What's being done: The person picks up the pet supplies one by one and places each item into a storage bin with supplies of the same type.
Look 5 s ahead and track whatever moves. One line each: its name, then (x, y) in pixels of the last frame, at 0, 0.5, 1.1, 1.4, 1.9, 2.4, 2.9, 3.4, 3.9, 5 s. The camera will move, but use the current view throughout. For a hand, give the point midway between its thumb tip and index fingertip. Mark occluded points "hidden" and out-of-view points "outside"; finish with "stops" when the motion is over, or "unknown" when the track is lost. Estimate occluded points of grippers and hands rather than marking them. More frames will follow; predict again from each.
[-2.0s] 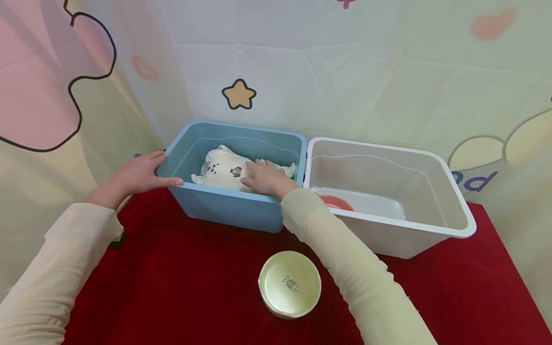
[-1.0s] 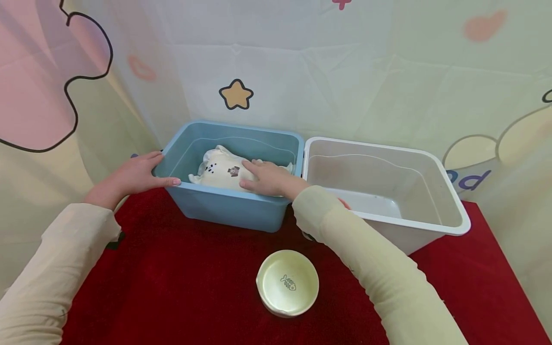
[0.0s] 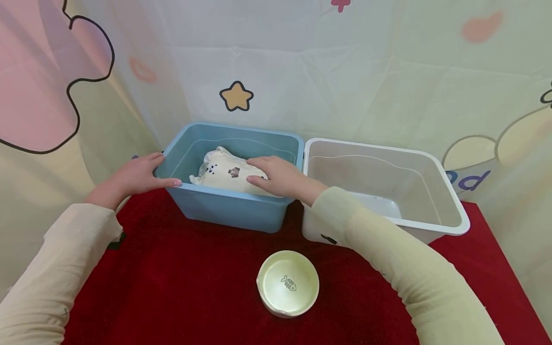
right hand: (252, 171) (256, 179) (263, 189) (264, 193) (267, 200) (269, 204) (272, 210) (277, 216) (280, 222) (287, 230)

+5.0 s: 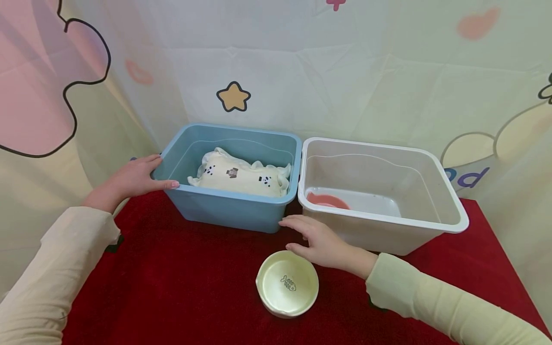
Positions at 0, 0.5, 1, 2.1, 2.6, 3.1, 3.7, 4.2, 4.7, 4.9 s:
right hand: (286, 231) (290, 238) (293, 242) (298, 250) stops

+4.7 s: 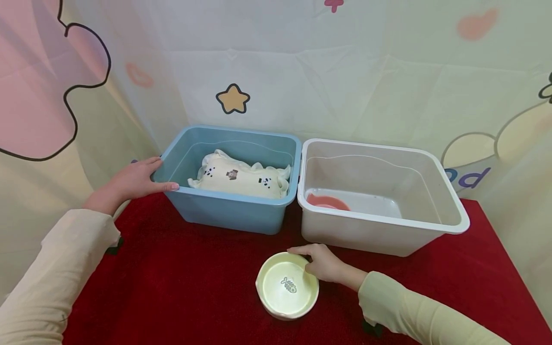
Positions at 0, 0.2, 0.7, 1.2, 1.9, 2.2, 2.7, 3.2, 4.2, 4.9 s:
pale yellow pet bowl with fishbone print: (287, 285) (287, 284) (288, 282) (293, 281) (298, 278) (302, 276) (305, 273) (307, 270) (313, 267) (317, 263)
right hand: (299, 253) (299, 252) (300, 249) (302, 248) (307, 243) (311, 240) (314, 236) (316, 232) (320, 229) (323, 226)

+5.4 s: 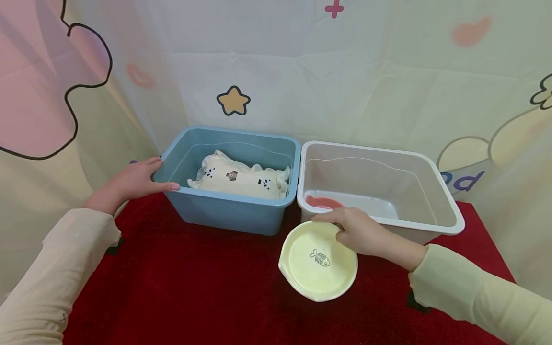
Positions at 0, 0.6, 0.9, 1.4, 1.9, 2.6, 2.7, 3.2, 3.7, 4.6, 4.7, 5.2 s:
pale yellow pet bowl with fishbone print: (318, 260) (322, 258) (324, 256) (327, 253) (331, 248) (334, 241) (336, 239) (338, 233) (340, 226) (347, 214) (348, 213) (350, 207)
right hand: (325, 222) (327, 219) (328, 219) (330, 212) (334, 207) (339, 202) (341, 201) (344, 196) (346, 190) (354, 179) (355, 178) (356, 173)

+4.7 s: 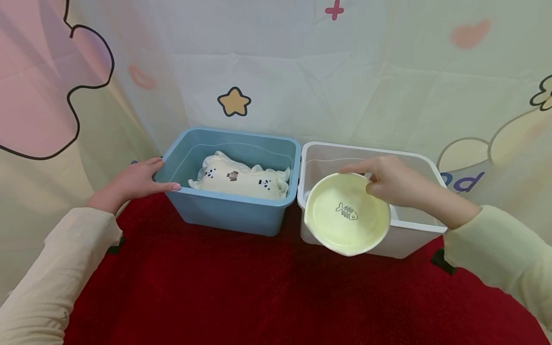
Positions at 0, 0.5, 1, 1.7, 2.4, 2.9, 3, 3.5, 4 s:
pale yellow pet bowl with fishbone print: (348, 213) (349, 207) (351, 201) (352, 192) (353, 181) (355, 176) (354, 175) stops
right hand: (355, 179) (356, 174) (356, 168) (358, 161) (360, 153) (362, 149) stops

